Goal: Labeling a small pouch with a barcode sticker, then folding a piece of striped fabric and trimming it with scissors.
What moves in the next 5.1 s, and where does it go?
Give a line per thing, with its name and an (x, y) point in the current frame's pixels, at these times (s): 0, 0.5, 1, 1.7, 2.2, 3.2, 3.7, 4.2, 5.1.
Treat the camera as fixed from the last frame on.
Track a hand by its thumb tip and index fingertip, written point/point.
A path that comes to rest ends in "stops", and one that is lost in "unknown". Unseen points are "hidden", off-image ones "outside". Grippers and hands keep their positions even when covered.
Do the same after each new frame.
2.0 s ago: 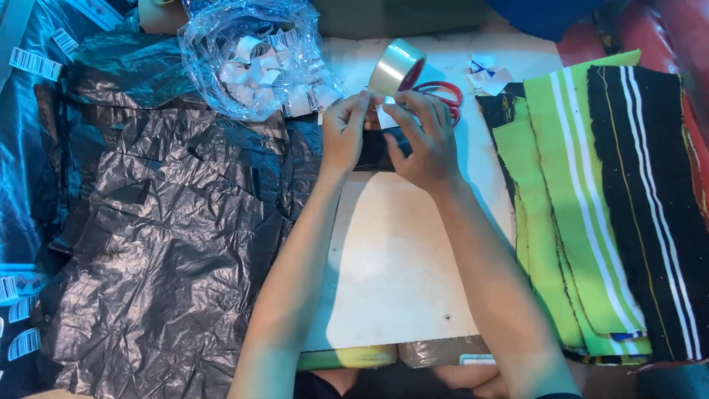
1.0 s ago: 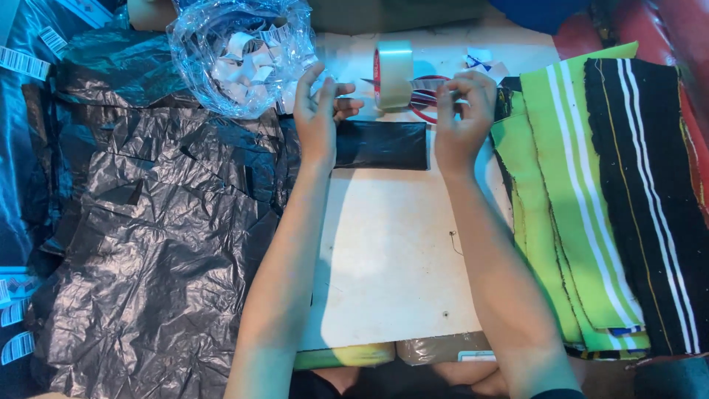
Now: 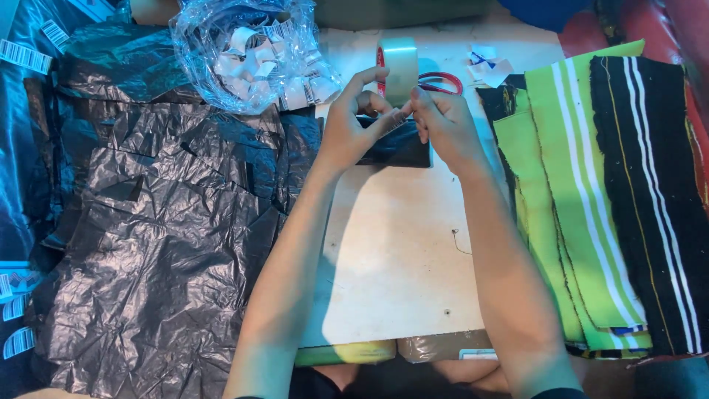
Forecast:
white barcode sticker: (405, 110) (389, 126) (380, 88) (393, 76) (420, 78) (386, 123) (393, 128) (389, 137) (386, 139)
left hand: (403, 111)/(388, 71) (396, 109)/(381, 68) (363, 82)/(349, 54) (367, 86)/(366, 58) (339, 73)/(340, 55) (359, 110)/(370, 87) (341, 92)/(364, 89) (348, 92)/(373, 99) (345, 92)/(373, 99)
right hand: (414, 89)/(403, 120) (405, 94)/(397, 112) (385, 105)/(387, 100) (405, 95)/(400, 91) (436, 93)/(431, 97) (403, 121)/(398, 121) (415, 122)/(408, 123) (404, 127)/(398, 129) (404, 130)/(394, 135)

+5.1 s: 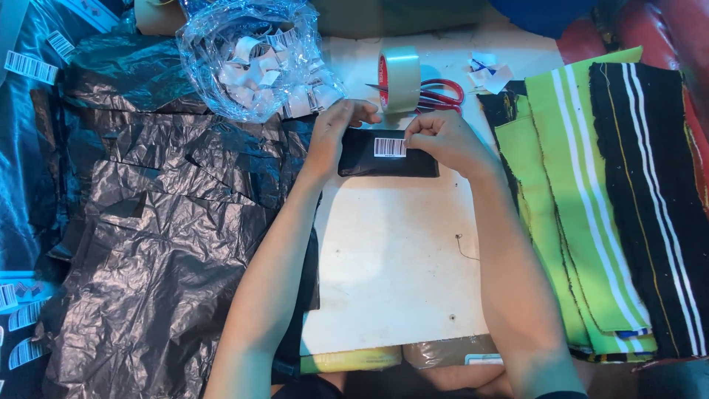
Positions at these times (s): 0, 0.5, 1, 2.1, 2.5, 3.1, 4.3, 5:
left hand: (349, 101)/(377, 108) (387, 150)/(391, 117) (386, 153)/(389, 118) (384, 157)/(389, 119) (369, 150)/(386, 115) (367, 141)/(385, 115) (378, 138)/(383, 120) (383, 144)/(385, 122)
right hand: (408, 138)/(398, 143) (405, 139)/(398, 145) (410, 143)/(405, 137) (399, 156)/(409, 138) (409, 156)/(409, 139) (385, 136)/(406, 138) (411, 140)/(412, 137) (414, 143)/(415, 137)

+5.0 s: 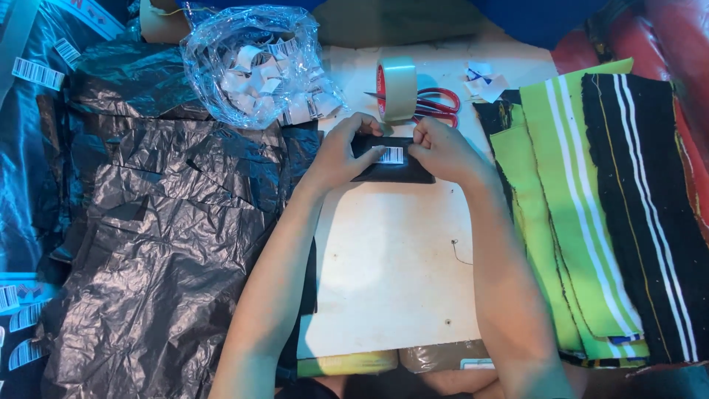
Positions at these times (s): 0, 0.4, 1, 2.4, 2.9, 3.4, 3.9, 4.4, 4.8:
white barcode sticker: (390, 155) (388, 156) (388, 158) (382, 143) (382, 144) (381, 143) (380, 145) stops
small black plastic pouch: (389, 161) (388, 160) (388, 163) (381, 141) (380, 140) (380, 140) (379, 142) stops
left hand: (379, 152)/(382, 131) (374, 150)/(382, 133) (377, 152)/(383, 132) (373, 131)/(348, 88) (379, 151)/(350, 89) (375, 155)/(346, 90) (374, 147)/(350, 95) (373, 136)/(355, 98) (373, 137)/(356, 99)
right hand: (410, 151)/(412, 145) (410, 156)/(415, 148) (393, 152)/(411, 152) (389, 136)/(404, 118) (383, 150)/(408, 111) (387, 155)/(406, 114) (389, 142)/(404, 114) (395, 132)/(401, 120) (391, 137)/(402, 116)

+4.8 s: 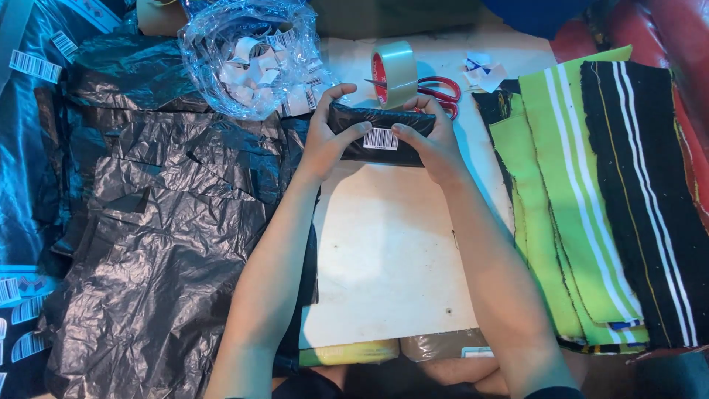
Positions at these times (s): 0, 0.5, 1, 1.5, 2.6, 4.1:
white barcode sticker: (381, 139) (384, 131) (414, 118) (464, 76) outside outside
small black plastic pouch: (380, 135) (384, 131) (406, 118) (447, 76) outside outside
left hand: (373, 125)/(356, 88) (354, 101)/(357, 96) (364, 88)/(370, 92) (335, 61)/(351, 77) (364, 63)/(376, 80) (358, 61)/(372, 77)
right hand: (392, 125)/(402, 105) (414, 113)/(412, 105) (446, 116)/(440, 114) (473, 104)/(457, 86) outside outside

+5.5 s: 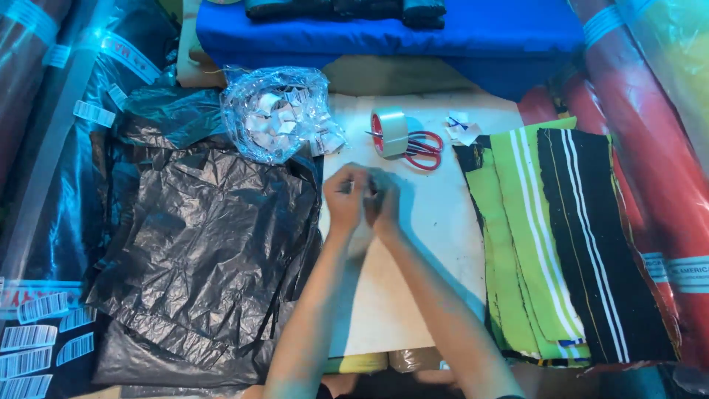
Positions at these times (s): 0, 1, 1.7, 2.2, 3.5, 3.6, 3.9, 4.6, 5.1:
black fabric strip with white stripes: (594, 238) (594, 238) (594, 238) (590, 244) (394, 192) (394, 192) (401, 196) (384, 191) (358, 198)
left hand: (364, 169)/(370, 180) (367, 169)/(372, 170) (378, 171)/(384, 171) (378, 170)/(384, 171) (328, 174)/(318, 160) (326, 179)/(325, 162) (332, 192)/(360, 168) (450, 207)/(428, 193) (257, 170)/(243, 151)
right hand: (378, 180)/(368, 178) (388, 176)/(381, 172) (500, 149)/(517, 137) (501, 153)/(557, 150) (479, 185)/(476, 181) (479, 186)/(474, 181) (475, 183)/(475, 187) (413, 172)/(427, 158) (450, 161)/(466, 152)

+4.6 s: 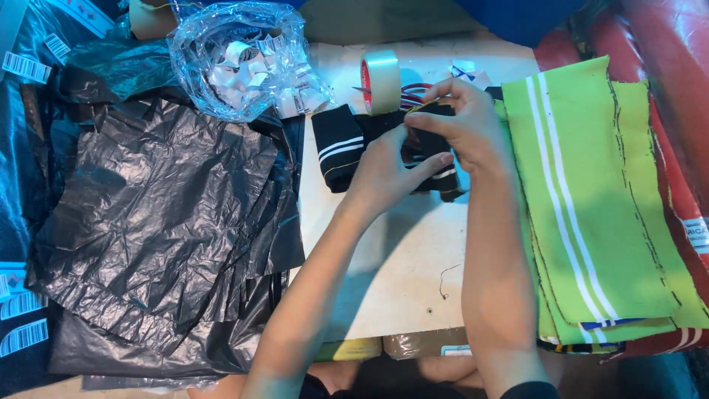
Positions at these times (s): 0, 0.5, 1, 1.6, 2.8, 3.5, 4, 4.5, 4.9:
black fabric strip with white stripes: (371, 144) (334, 148) (317, 156) (306, 161) (282, 169) (279, 169) (280, 166) (280, 166) (289, 165)
left hand: (451, 157)/(425, 144) (211, 116)/(187, 89) (234, 80)/(182, 59) (375, 166)/(332, 129) (422, 171)/(420, 147) (397, 176)/(401, 167) (394, 167)/(394, 149) (401, 179)/(393, 147) (424, 189)/(418, 153)
right hand: (406, 119)/(423, 101) (451, 103)/(472, 92) (464, 110)/(483, 81) (466, 128)/(479, 108) (436, 100)/(432, 102) (440, 113)/(438, 115) (420, 139)/(433, 127) (415, 146)/(427, 150) (445, 141)/(454, 141)

